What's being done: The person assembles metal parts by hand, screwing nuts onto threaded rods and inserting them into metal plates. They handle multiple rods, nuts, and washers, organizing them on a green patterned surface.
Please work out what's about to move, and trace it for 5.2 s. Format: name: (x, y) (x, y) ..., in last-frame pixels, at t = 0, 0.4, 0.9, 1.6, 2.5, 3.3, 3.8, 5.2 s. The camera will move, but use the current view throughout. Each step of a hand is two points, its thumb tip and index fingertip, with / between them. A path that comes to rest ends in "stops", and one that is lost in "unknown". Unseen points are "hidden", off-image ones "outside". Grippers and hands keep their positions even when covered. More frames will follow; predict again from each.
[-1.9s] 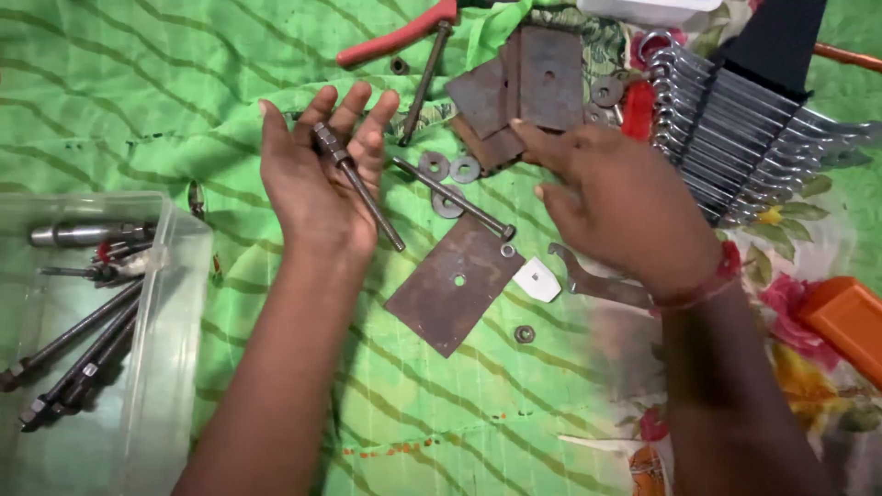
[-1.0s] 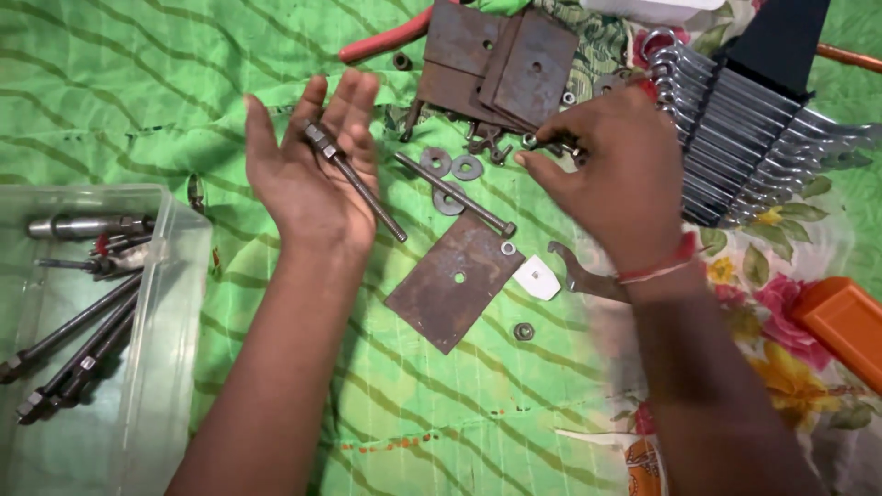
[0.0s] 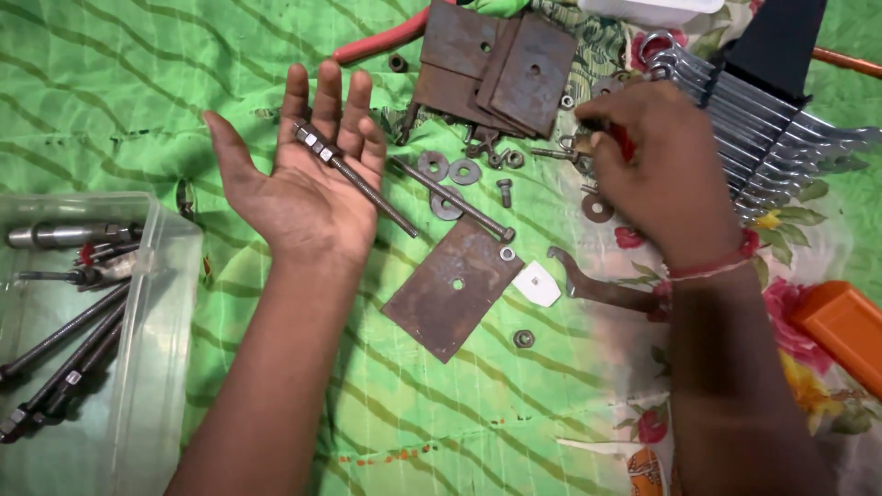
silver hex nut: (513, 160) (513, 161) (444, 205) (381, 165) (381, 165) (381, 165) hidden hidden
dark hex nut: (397, 63) (397, 63) (397, 63) (397, 63) (397, 63) (454, 209) (446, 218) (446, 214)
left hand: (197, 113)/(301, 72) (203, 108)/(309, 78) (194, 99)/(252, 161) (209, 105)/(267, 154) (217, 93)/(278, 135) (218, 95)/(275, 135) (219, 92)/(273, 142) (222, 91)/(279, 162)
right hand: (602, 137)/(588, 116) (520, 174)/(511, 154) (444, 223)/(440, 188) (576, 145)/(568, 84) (392, 74)/(402, 59) (461, 229)/(459, 193) (447, 236)/(459, 214) (433, 221)/(443, 218)

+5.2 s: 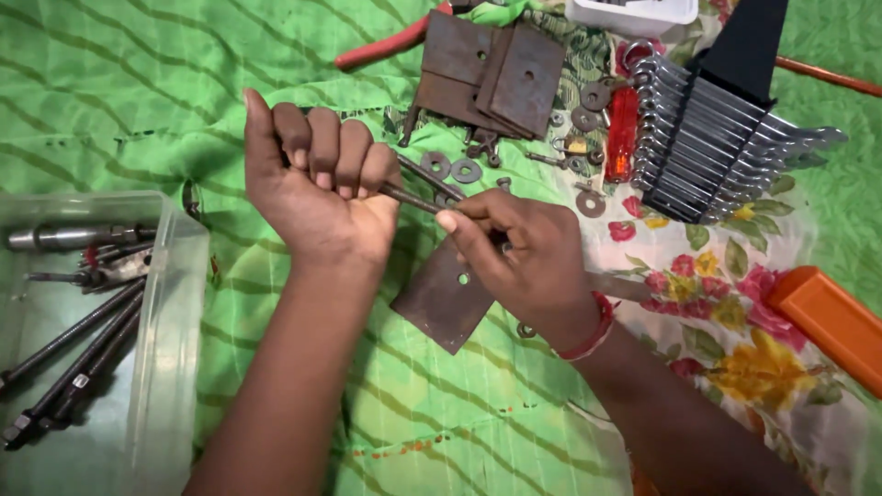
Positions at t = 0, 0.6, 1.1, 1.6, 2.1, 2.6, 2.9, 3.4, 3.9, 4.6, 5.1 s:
threaded rod with nuts: (378, 183) (382, 188) (379, 191) (380, 193) (379, 194) (379, 194) (375, 193) (376, 194) (384, 203) (383, 195) (386, 195)
dark hex nut: (456, 215) (462, 220) (462, 221) (466, 228) (467, 227) (469, 230) (466, 228) (466, 235) (467, 251) (455, 247) (463, 247)
left hand: (239, 93)/(294, 164) (227, 90)/(295, 169) (210, 85)/(282, 170) (206, 84)/(283, 177) (200, 80)/(280, 178) (209, 71)/(275, 165) (209, 71)/(276, 168) (223, 69)/(284, 169) (229, 61)/(289, 166) (243, 47)/(292, 156) (242, 51)/(296, 155)
right hand: (446, 222)/(455, 219) (447, 230)/(455, 219) (446, 238)/(463, 202) (453, 234)/(459, 223) (454, 233)/(459, 218) (459, 238)/(476, 190) (471, 249)/(466, 239) (446, 245)/(456, 212) (452, 258)/(453, 269) (458, 228)/(455, 277) (445, 259)/(457, 253)

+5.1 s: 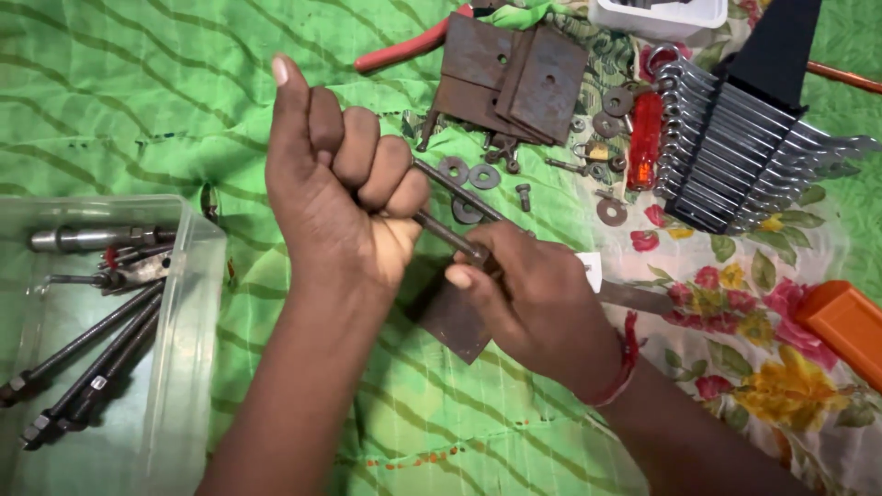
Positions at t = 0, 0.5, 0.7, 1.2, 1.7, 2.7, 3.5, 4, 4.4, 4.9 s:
threaded rod with nuts: (402, 203) (403, 209) (399, 211) (401, 216) (396, 207) (379, 207) (374, 194) (382, 194) stops
dark hex nut: (478, 255) (477, 268) (470, 279) (452, 271) (464, 248) (446, 243) (414, 172) stops
grey hex nut: hidden hidden hidden hidden hidden hidden hidden (532, 192) (469, 222) (465, 219)
left hand: (262, 58)/(313, 161) (300, 65)/(323, 162) (292, 59)/(320, 165) (339, 65)/(338, 161) (282, 58)/(314, 150) (291, 110)/(316, 164) (275, 100)/(302, 157) (263, 112)/(305, 165) (250, 106)/(305, 167) (245, 106)/(304, 171)
right hand: (461, 268)/(473, 262) (461, 269)/(480, 285) (465, 275)/(455, 302) (445, 280)/(458, 315) (443, 269)/(441, 280) (450, 259)/(443, 241) (634, 170)/(640, 137) (548, 197)/(539, 176) (474, 240)/(465, 204) (469, 238)/(461, 212)

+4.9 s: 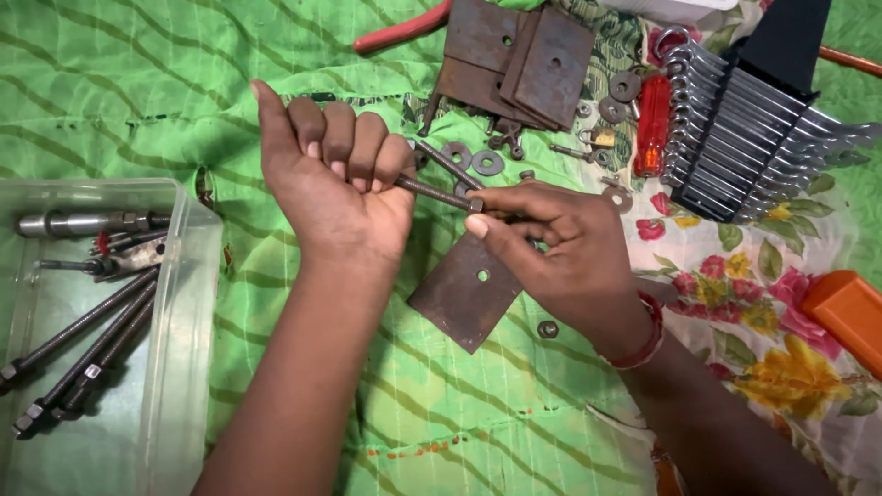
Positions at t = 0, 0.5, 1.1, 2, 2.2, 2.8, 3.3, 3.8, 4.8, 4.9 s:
threaded rod with nuts: (394, 178) (396, 177) (403, 182) (397, 177) (401, 180) (406, 182) (411, 182) stops
grey hex nut: (475, 205) (480, 210) (484, 215) (468, 206) (472, 208) (473, 207) (470, 207) (469, 205) (459, 207) (454, 206)
left hand: (248, 85)/(309, 154) (225, 64)/(297, 154) (250, 74)/(312, 158) (243, 69)/(308, 154) (246, 70)/(311, 154) (259, 74)/(318, 157) (265, 72)/(324, 158) (280, 76)/(332, 154) stops
right hand: (479, 226)/(471, 198) (493, 228)/(496, 185) (448, 283)/(501, 214) (469, 277)/(492, 195) (473, 273)/(506, 203) (476, 280)/(508, 200) (460, 280)/(495, 220) (465, 289)/(484, 190) (452, 268)/(469, 174) (453, 269)/(473, 176)

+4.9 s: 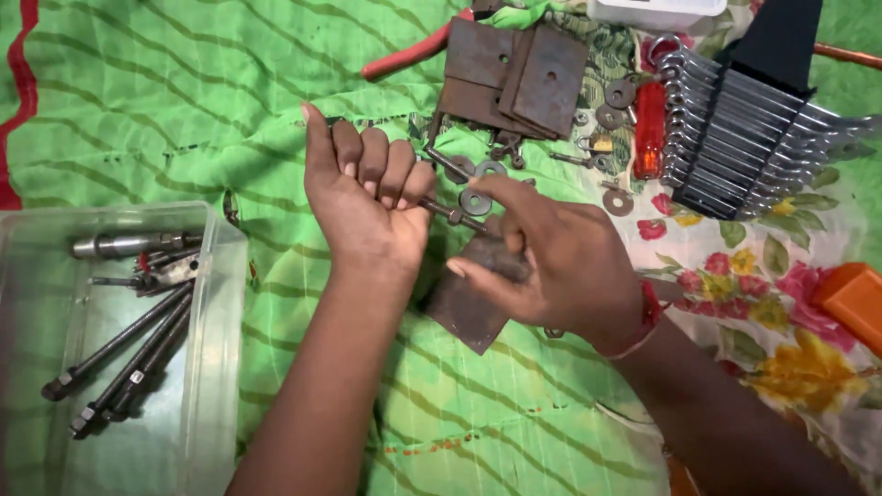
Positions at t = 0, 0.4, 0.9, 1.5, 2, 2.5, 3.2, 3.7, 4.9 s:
threaded rod with nuts: (420, 200) (427, 201) (507, 113) (533, 188) (536, 190) (529, 207) (519, 207) stops
grey hex nut: (455, 216) (460, 217) (537, 152) hidden hidden (562, 204) (557, 203) (550, 208) (544, 208)
left hand: (299, 111)/(347, 172) (304, 111)/(353, 168) (470, 122)/(350, 45) (536, 201)/(524, 176) (534, 206)/(527, 178) (509, 187)/(510, 174) (485, 222)/(480, 197) stops
right hand: (457, 275)/(471, 188) (462, 246)/(472, 207) (553, 163)/(527, 191) (552, 181)/(557, 167) (559, 177)/(557, 169) (570, 188)/(566, 159) (552, 206)/(551, 151) (550, 182)/(544, 150) (556, 195)/(536, 142)

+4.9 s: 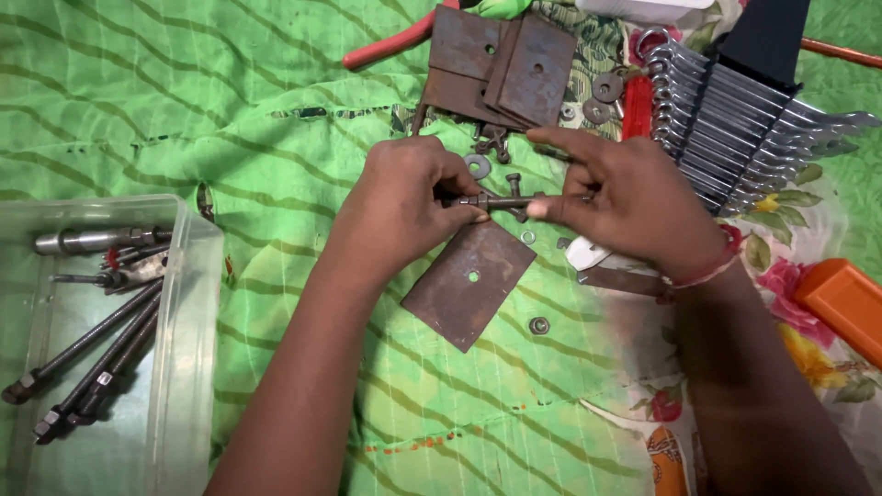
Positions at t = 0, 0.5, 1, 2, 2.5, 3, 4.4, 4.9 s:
grey hex nut: (536, 204) (533, 208) (534, 201) (521, 197) (519, 195) (518, 200) (519, 195) (517, 203)
left hand: (479, 216)/(469, 189) (477, 221)/(467, 192) (479, 219)/(469, 189) (480, 215)/(465, 189) (479, 214)/(464, 185) (478, 216)/(464, 188) (493, 210)/(488, 175) (498, 217)/(489, 182)
right hand: (549, 191)/(529, 136) (535, 207)/(529, 157) (540, 173)/(523, 156) (518, 206)/(525, 169) (536, 195)/(544, 203) (516, 208)/(560, 218) (513, 214)/(537, 206) (517, 192)/(542, 215)

